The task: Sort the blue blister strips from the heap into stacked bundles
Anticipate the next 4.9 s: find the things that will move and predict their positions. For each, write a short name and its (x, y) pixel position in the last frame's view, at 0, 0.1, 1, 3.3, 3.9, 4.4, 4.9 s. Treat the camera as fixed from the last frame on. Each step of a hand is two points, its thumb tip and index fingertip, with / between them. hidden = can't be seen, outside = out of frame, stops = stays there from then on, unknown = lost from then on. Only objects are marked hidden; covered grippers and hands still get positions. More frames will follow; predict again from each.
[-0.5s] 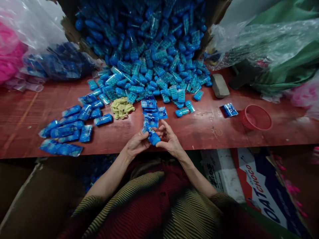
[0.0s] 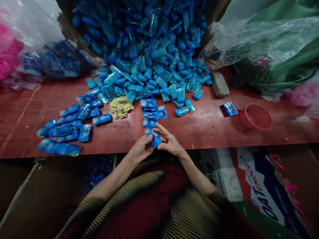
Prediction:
blue candy bottle with printed sleeve: (154, 138) (154, 137) (141, 134) hidden (105, 129) stops
left hand: (154, 134)/(158, 133) (155, 133)/(159, 133) (138, 129)/(143, 129) unknown
right hand: (157, 148)/(153, 123) (156, 146)/(154, 123) (151, 142)/(149, 127) unknown

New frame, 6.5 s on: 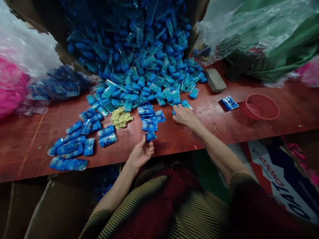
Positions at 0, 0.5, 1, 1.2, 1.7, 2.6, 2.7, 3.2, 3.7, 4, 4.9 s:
blue-capped clear candy bottle: (176, 112) (167, 130) (166, 133) (165, 137) (156, 140) (156, 141) (155, 140) (155, 141) (102, 147) (107, 156) (107, 156)
blue printed plastic sleeve: (151, 136) (152, 137) (152, 138) (152, 138) (151, 139) (154, 139) (155, 140) (155, 141) (102, 147) (107, 156) (107, 156)
blue printed plastic sleeve: hidden hidden hidden hidden hidden hidden hidden hidden (149, 127) (150, 128) (152, 134)
left hand: (148, 134)/(149, 140) (149, 135)/(151, 140) (147, 136)/(151, 142) (147, 136)/(152, 141) (150, 134)/(149, 136) (154, 137)/(156, 135) (154, 137)/(157, 136) (155, 137)/(160, 138) (114, 144)/(121, 139) (145, 136)/(146, 135) (152, 131)/(152, 134)
right hand: (175, 114)/(174, 112) (171, 131)/(171, 121) (169, 137)/(172, 126) (167, 143)/(171, 131) (160, 145)/(163, 139) (158, 151)/(160, 124) (157, 154)/(155, 125) (156, 150)/(156, 126) (154, 130)/(151, 126) (153, 125)/(152, 125) (152, 131)/(153, 133)

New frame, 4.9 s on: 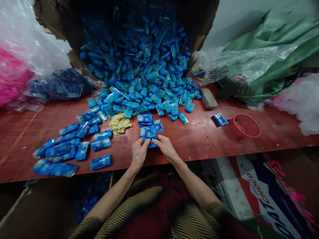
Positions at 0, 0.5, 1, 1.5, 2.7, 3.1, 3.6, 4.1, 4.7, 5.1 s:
blue-capped clear candy bottle: (183, 118) (183, 118) (177, 122) (163, 137) (163, 143) (156, 142) (151, 143) stops
right hand: (151, 139)/(151, 141) (165, 127)/(164, 131) (175, 125)/(175, 119) (167, 134)/(165, 126) (165, 144)/(166, 136) (157, 149)/(159, 142) (158, 147)/(157, 141) (157, 148)/(156, 133) (155, 150)/(155, 132) (156, 150)/(156, 132)

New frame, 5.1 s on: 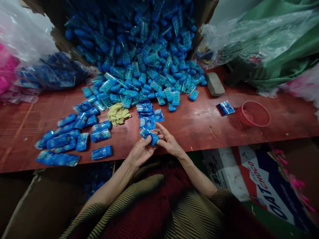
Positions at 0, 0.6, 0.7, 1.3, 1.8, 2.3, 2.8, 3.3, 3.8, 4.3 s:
left hand: (153, 134)/(155, 131) (154, 134)/(157, 133) (153, 134)/(157, 134) (150, 135)/(154, 135) (149, 135)/(155, 133) (150, 136)/(155, 135) (151, 136)/(155, 136) (151, 135)/(155, 138) (149, 132)/(148, 137) (148, 132)/(148, 137)
right hand: (155, 141)/(155, 122) (156, 140)/(154, 123) (156, 139)/(154, 124) (152, 142)/(150, 127) (151, 144)/(151, 125) (153, 141)/(152, 126) (154, 139)/(152, 126) (153, 138)/(152, 127) (154, 137)/(153, 129) (152, 139)/(154, 130)

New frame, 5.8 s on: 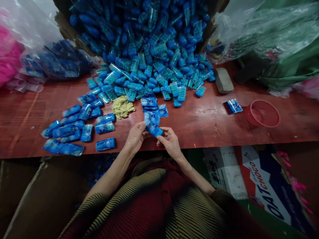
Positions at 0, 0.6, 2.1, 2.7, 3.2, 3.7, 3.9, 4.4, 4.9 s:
left hand: (149, 123)/(148, 125) (155, 133)/(156, 131) (160, 136)/(162, 135) (156, 131)/(156, 131) (154, 132)/(156, 132) (154, 131)/(157, 134) (156, 132)/(156, 133) (155, 131)/(155, 133) (151, 131)/(153, 126)
right hand: (157, 136)/(159, 129) (154, 144)/(156, 124) (160, 140)/(156, 126) (158, 135)/(153, 126) (160, 131)/(159, 139) (160, 132)/(159, 133) (161, 132)/(160, 131) stops

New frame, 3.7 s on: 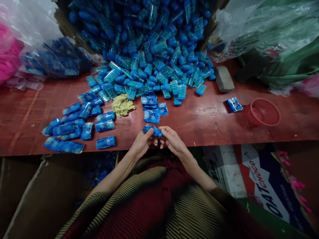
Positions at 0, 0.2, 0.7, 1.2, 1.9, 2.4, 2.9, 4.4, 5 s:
left hand: (154, 129)/(156, 133) (156, 129)/(156, 132) (155, 129)/(155, 131) (151, 129)/(153, 124) (150, 127)/(147, 125) (156, 133)/(147, 128) (157, 136)/(147, 128) (140, 124)/(139, 129) (147, 123)/(144, 125)

